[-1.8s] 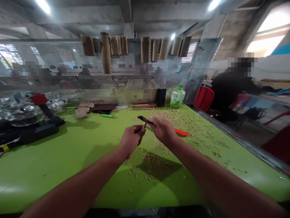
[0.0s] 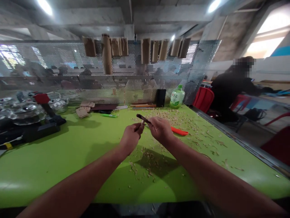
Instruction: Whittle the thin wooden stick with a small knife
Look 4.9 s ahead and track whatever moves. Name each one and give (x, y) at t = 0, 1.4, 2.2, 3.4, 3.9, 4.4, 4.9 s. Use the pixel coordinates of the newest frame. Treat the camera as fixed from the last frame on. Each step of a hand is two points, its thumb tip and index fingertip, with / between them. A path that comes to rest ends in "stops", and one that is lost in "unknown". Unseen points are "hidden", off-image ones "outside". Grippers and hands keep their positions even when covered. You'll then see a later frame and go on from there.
thin wooden stick: (141, 127) (133, 129) (134, 126) (133, 126) (144, 129) (133, 125) (139, 128)
dark flat blade-like tool: (144, 119) (148, 121) (151, 117) (154, 114) (144, 120) (155, 115) (148, 121)
left hand: (148, 125)/(147, 130) (138, 120)/(139, 123) (141, 121)/(140, 123) (137, 117)/(138, 118) (150, 126)/(148, 131) (138, 118)/(135, 121) (144, 123)/(143, 130)
right hand: (148, 123)/(149, 127) (153, 124)/(154, 128) (153, 121)/(153, 123) (155, 117)/(156, 119) (148, 122)/(150, 126) (155, 117)/(156, 119) (151, 123)/(152, 126)

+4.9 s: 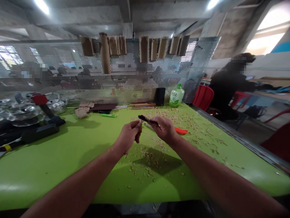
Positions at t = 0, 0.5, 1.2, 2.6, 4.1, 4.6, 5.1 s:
thin wooden stick: (137, 127) (126, 118) (142, 129) (142, 128) (134, 122) (142, 129) (131, 122)
left hand: (143, 123)/(142, 130) (134, 117)/(135, 117) (149, 127)/(147, 131) (147, 126)/(146, 131) (138, 119)/(138, 122) (146, 127)/(145, 132) (137, 119)/(139, 121)

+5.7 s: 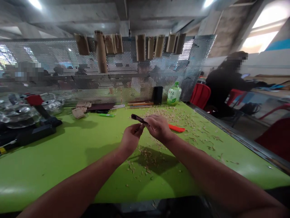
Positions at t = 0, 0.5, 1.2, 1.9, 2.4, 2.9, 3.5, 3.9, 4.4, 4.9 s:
thin wooden stick: (140, 127) (129, 121) (134, 125) (139, 125) (129, 119) (138, 126) (136, 124) (130, 119) (140, 127) (129, 126)
dark flat blade-like tool: (140, 119) (146, 117) (145, 120) (141, 117) (147, 116) (140, 119) (145, 117) (148, 120) (142, 117) (152, 112)
left hand: (148, 126)/(146, 130) (133, 116)/(135, 119) (139, 121)/(139, 125) (143, 122)/(142, 129) (133, 115)/(134, 118) (141, 122)/(141, 128) (143, 123)/(143, 127) (137, 119)/(138, 119) (146, 126)/(143, 132) (133, 116)/(135, 115)
right hand: (145, 123)/(145, 125) (149, 120)/(148, 122) (148, 123)/(149, 127) (144, 120)/(145, 123) (148, 120)/(149, 122) (145, 123)/(145, 125) (146, 120)/(147, 123) (149, 122)/(151, 125) (145, 120)/(145, 123) (153, 115)/(154, 117)

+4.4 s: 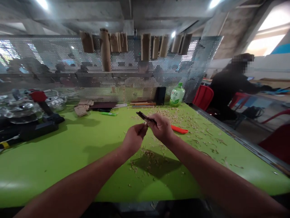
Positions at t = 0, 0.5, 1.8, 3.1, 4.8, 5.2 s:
thin wooden stick: (143, 127) (133, 126) (133, 120) (139, 124) stops
dark flat blade-like tool: (145, 117) (155, 113) (153, 114) (152, 114) (147, 113) (153, 117)
left hand: (149, 126)/(146, 132) (136, 116)/(138, 115) (138, 117)/(140, 114) (145, 123)/(147, 121) (141, 124)/(142, 125) (143, 123)/(144, 127)
right hand: (148, 121)/(148, 123) (156, 116)/(157, 118) (155, 117)/(157, 120) (155, 118)/(154, 119) (152, 116)/(157, 120) (155, 119)/(157, 122)

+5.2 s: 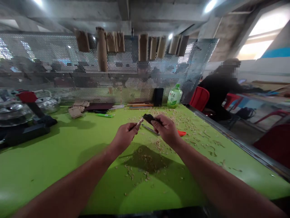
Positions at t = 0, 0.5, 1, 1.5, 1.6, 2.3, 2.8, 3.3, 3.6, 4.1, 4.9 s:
thin wooden stick: (137, 126) (142, 132) (133, 122) (138, 127) (138, 127) (134, 133) (134, 130) (137, 138) (137, 137) (140, 141) (137, 139)
dark flat blade-like tool: (150, 119) (147, 121) (152, 119) (151, 120) (150, 120) (154, 117) (151, 120) (147, 121) (159, 113) (149, 118) (153, 114)
left hand: (141, 126)/(141, 129) (145, 131)/(145, 136) (137, 121)/(138, 119) (142, 127)/(143, 122) (144, 127)/(145, 124) (141, 124)/(143, 121) (140, 124)/(143, 123) (144, 125)/(146, 124) (145, 127)/(146, 122) (148, 134)/(148, 126) (144, 130)/(145, 124)
right hand: (152, 121)/(155, 124) (150, 124)/(151, 128) (154, 121)/(155, 124) (155, 124)/(155, 125) (154, 124)/(153, 125) (157, 121)/(157, 123) (154, 122)/(155, 125) (150, 125)/(148, 123) (159, 115)/(159, 119) (150, 122)/(151, 125) (153, 117)/(155, 122)

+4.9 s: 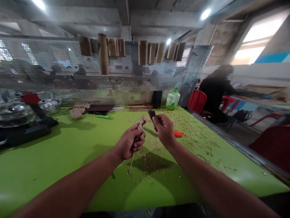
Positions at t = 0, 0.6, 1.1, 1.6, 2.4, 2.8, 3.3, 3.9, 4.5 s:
thin wooden stick: (137, 139) (138, 141) (138, 141) (136, 143) (138, 140) (136, 140) (137, 138) (131, 133) (139, 138)
dark flat blade-like tool: (153, 115) (147, 119) (146, 118) (145, 122) (151, 116) (156, 114) (154, 115) (148, 121) (146, 119)
left hand: (144, 131)/(145, 125) (147, 133)/(144, 131) (146, 133)/(144, 131) (145, 133)/(144, 131) (146, 134)/(147, 129) (142, 127)/(148, 123) (145, 129)/(145, 127) (139, 124)/(138, 124) (146, 132)/(146, 131)
right hand: (153, 118)/(154, 123) (147, 124)/(147, 128) (147, 124)/(147, 128) (147, 125)/(147, 129) (151, 119)/(154, 123) (157, 115)/(158, 120) (155, 117)/(155, 119) (150, 124)/(152, 128) (148, 124)/(149, 128)

